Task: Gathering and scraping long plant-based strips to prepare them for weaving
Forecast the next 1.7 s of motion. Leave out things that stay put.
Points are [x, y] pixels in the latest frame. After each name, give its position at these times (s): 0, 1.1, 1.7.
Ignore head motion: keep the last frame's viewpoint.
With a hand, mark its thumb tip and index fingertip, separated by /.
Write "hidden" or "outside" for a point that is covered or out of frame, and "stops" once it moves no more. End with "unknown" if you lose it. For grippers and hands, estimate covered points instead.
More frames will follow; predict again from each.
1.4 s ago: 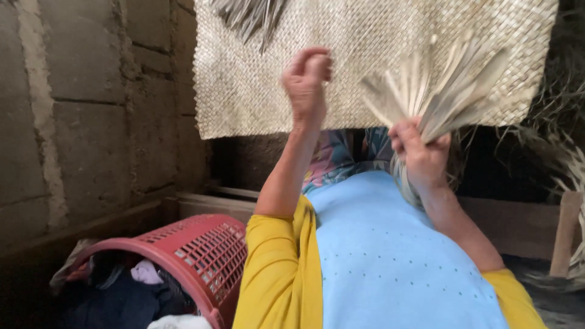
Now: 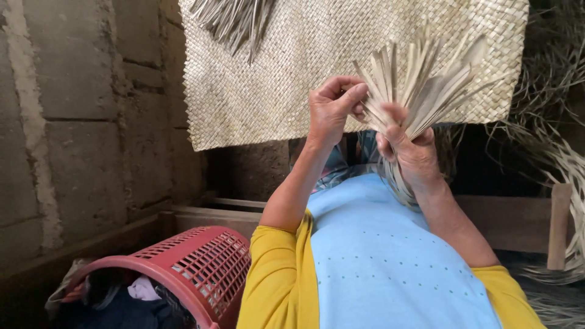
left hand: [364, 85]/[362, 81] [375, 95]/[376, 81] [369, 113]/[378, 113]
right hand: [385, 126]/[384, 115] [383, 114]/[378, 121] [379, 119]/[371, 128]

